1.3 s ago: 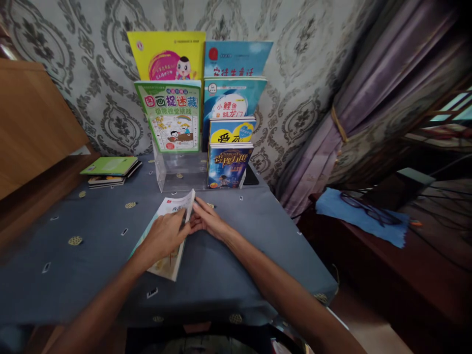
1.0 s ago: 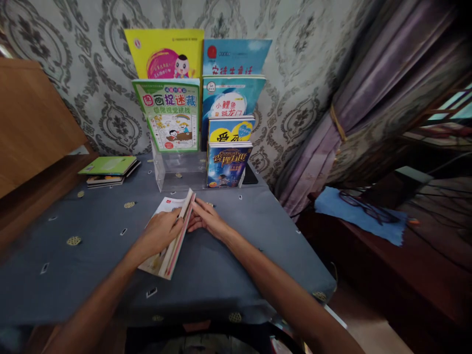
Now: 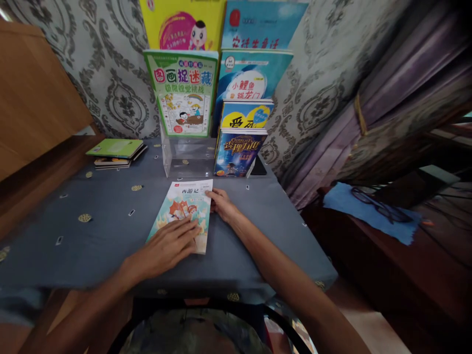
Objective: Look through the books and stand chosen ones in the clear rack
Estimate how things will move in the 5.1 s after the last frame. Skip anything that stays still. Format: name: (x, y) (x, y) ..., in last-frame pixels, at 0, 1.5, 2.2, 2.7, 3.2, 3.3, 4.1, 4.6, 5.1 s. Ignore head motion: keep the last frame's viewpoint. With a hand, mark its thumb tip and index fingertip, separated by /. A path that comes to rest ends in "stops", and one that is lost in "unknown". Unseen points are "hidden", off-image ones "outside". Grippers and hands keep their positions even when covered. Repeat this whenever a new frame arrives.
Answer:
white Journey to the West picture book: (184, 213) (186, 198) (182, 209) (181, 206) (176, 108) (177, 75) (181, 87) (184, 89) (184, 88)
left hand: (193, 246)/(203, 232) (148, 173)/(166, 178) (139, 199)/(153, 209) (142, 197)/(155, 213) (121, 94)/(146, 116) (118, 62)/(147, 78) (142, 69)/(161, 83) (145, 50)/(163, 77) (150, 53)/(164, 85)
right hand: (202, 192)/(200, 192) (212, 181)/(203, 174) (213, 208)/(205, 209) (214, 207)/(208, 212) (216, 121)/(216, 130) (217, 92)/(216, 101) (212, 93)/(212, 98) (211, 83)/(212, 91) (213, 89)/(214, 79)

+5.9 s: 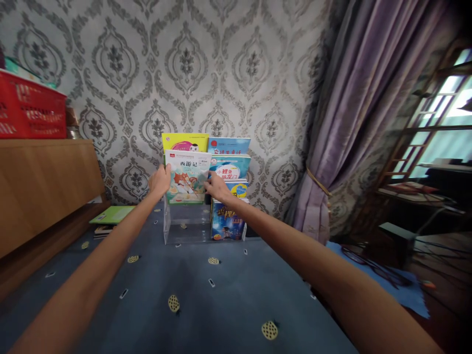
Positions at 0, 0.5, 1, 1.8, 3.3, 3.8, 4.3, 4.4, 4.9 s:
green book with guitar-playing boy on cover: (113, 214) (113, 214) (113, 214) (113, 214) (113, 214) (113, 214) (117, 214) (118, 214) (120, 224)
left hand: (170, 165)/(167, 170) (168, 167)/(163, 155) (167, 173)/(165, 172) (165, 169)/(166, 172) (161, 197)/(169, 192) (134, 227)/(134, 219) (133, 223)/(130, 222) (133, 223)/(130, 222) (136, 235)/(131, 237)
right hand: (205, 183)/(204, 175) (204, 176)/(203, 161) (201, 183)/(201, 179) (191, 193)/(194, 193) (194, 203)/(202, 192) (192, 262)/(190, 258) (193, 264)/(189, 263) stops

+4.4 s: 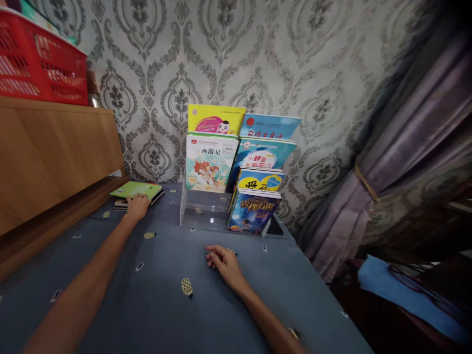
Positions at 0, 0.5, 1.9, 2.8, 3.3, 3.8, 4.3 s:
green book with guitar-playing boy on cover: (136, 191) (137, 202) (146, 233) (173, 260) (207, 280) stops
left hand: (150, 200)/(147, 199) (153, 213)/(148, 214) (136, 224)/(132, 218) (158, 247)/(152, 241) (183, 262)/(178, 261) (194, 265)/(196, 255) (190, 264)/(190, 251)
right hand: (209, 253)/(204, 250) (210, 254)/(204, 250) (210, 256)/(202, 251) (211, 256)/(203, 253) (205, 269)/(198, 262) (206, 271)/(207, 251) (217, 272)/(218, 253)

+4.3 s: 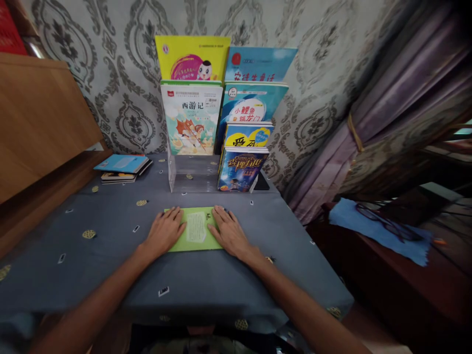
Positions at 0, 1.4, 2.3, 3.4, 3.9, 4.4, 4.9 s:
left hand: (183, 222)/(183, 212) (178, 210)/(181, 204) (187, 227)/(184, 216) (196, 250)/(201, 229) (187, 242)/(196, 238) (183, 236)/(190, 238) (175, 205)/(176, 211)
right hand: (209, 225)/(209, 210) (158, 238)/(160, 224) (209, 260)/(198, 243) (219, 256)/(209, 240) (219, 248)/(211, 230) (218, 236)/(215, 219) (214, 210)/(208, 202)

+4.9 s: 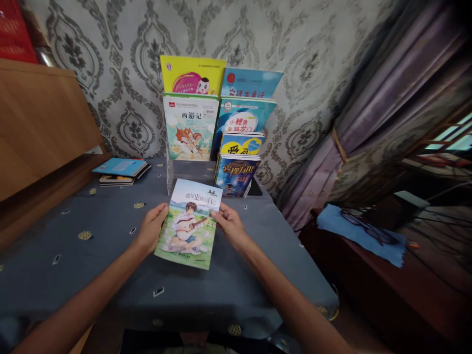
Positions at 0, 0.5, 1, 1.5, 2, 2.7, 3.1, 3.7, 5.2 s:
left hand: (173, 206)/(174, 212) (176, 209)/(178, 208) (181, 206)/(183, 206) (180, 206)/(183, 205) (184, 209)/(188, 206) (206, 262)/(218, 254) (205, 261)/(217, 257) (203, 257)/(213, 250) (181, 211)/(186, 204)
right hand: (210, 212)/(204, 204) (206, 215)/(205, 209) (199, 215)/(192, 203) (209, 213)/(204, 203) (211, 212)/(204, 203) (210, 212)/(204, 203) (210, 212)/(204, 203) (211, 211)/(204, 204) (203, 210)/(193, 203)

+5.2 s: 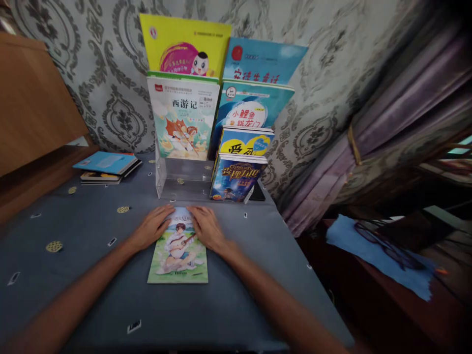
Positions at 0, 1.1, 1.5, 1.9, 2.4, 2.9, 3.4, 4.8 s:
green book with guitar-playing boy on cover: (180, 244) (182, 241) (182, 241) (181, 242) (180, 243) (180, 241) (181, 240) (182, 229)
left hand: (170, 219)/(176, 210) (170, 219)/(176, 211) (169, 218)/(176, 211) (173, 220)/(178, 211) (199, 243)/(208, 238) (191, 293)/(214, 294) (194, 281)/(211, 275) (166, 206)/(174, 202)
right hand: (195, 218)/(185, 209) (203, 219)/(198, 209) (203, 219)/(197, 209) (206, 218)/(197, 209) (206, 217)/(199, 206) (204, 218)/(198, 207) (203, 219)/(197, 209) (160, 251)/(150, 246)

